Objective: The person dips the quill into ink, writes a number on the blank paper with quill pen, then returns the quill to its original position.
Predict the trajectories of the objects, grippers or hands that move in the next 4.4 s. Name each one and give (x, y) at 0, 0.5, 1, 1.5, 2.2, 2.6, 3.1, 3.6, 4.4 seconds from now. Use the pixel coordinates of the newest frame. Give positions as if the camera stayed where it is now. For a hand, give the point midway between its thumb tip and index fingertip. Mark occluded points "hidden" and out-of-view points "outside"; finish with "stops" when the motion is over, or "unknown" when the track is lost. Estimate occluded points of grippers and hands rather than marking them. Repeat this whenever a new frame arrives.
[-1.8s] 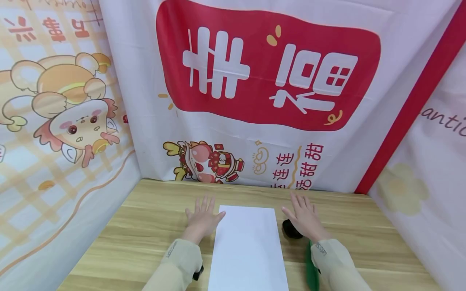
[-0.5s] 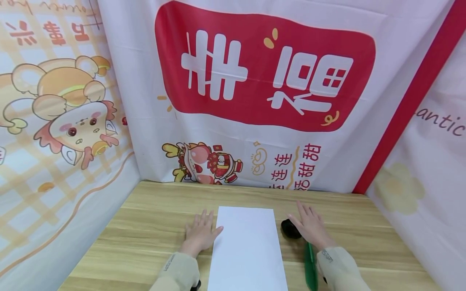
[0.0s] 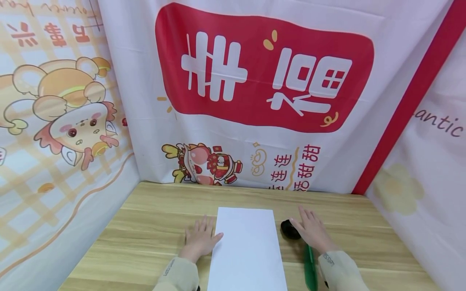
right hand: (292, 210) (293, 214) (294, 219) (294, 224) (295, 229) (299, 231) (301, 234) stops

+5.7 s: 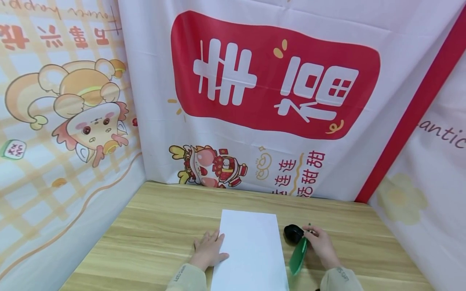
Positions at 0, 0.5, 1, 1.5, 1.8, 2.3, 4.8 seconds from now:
green feather quill pen: (300, 251) (298, 229) (305, 220) (326, 224) (326, 225) (323, 228) (314, 229)

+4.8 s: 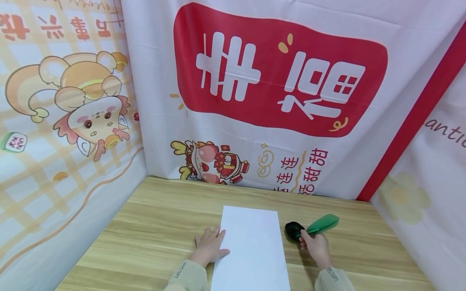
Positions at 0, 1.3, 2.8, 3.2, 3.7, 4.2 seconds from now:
green feather quill pen: (316, 227) (310, 217) (293, 206) (290, 204) (284, 203) (279, 202)
right hand: (298, 231) (291, 219) (276, 212) (272, 209) (268, 208) (263, 207)

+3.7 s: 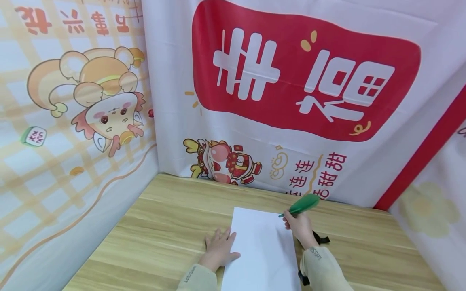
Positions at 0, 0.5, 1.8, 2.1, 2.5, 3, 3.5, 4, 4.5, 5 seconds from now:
green feather quill pen: (299, 208) (293, 207) (284, 208) (283, 210) (281, 210) stops
right hand: (281, 212) (276, 211) (268, 214) (267, 215) (266, 216) (266, 216) (265, 216) stops

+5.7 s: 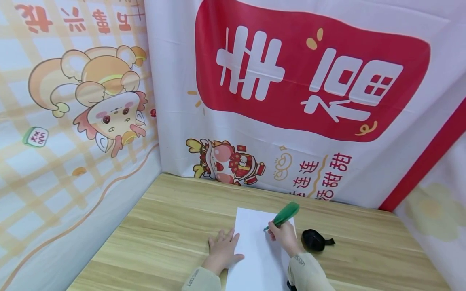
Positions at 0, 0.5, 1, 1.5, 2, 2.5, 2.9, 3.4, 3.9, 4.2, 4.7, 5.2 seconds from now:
green feather quill pen: (282, 217) (282, 219) (282, 222) (282, 224) (283, 228) (284, 230) (285, 233) (287, 235) (290, 237) (291, 239) (294, 241) (299, 242)
right hand: (266, 224) (266, 227) (265, 230) (265, 233) (265, 237) (266, 239) (266, 243) (268, 246) (270, 248) (271, 250) (274, 252) (279, 254)

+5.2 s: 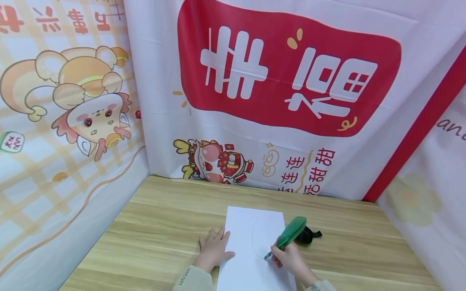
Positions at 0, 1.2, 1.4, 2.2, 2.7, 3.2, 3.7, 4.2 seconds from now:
green feather quill pen: (287, 236) (293, 236) (294, 236) (295, 234) (295, 233) (295, 231) stops
right hand: (268, 249) (275, 248) (276, 248) (277, 245) (277, 244) (277, 242) (277, 240) (275, 238)

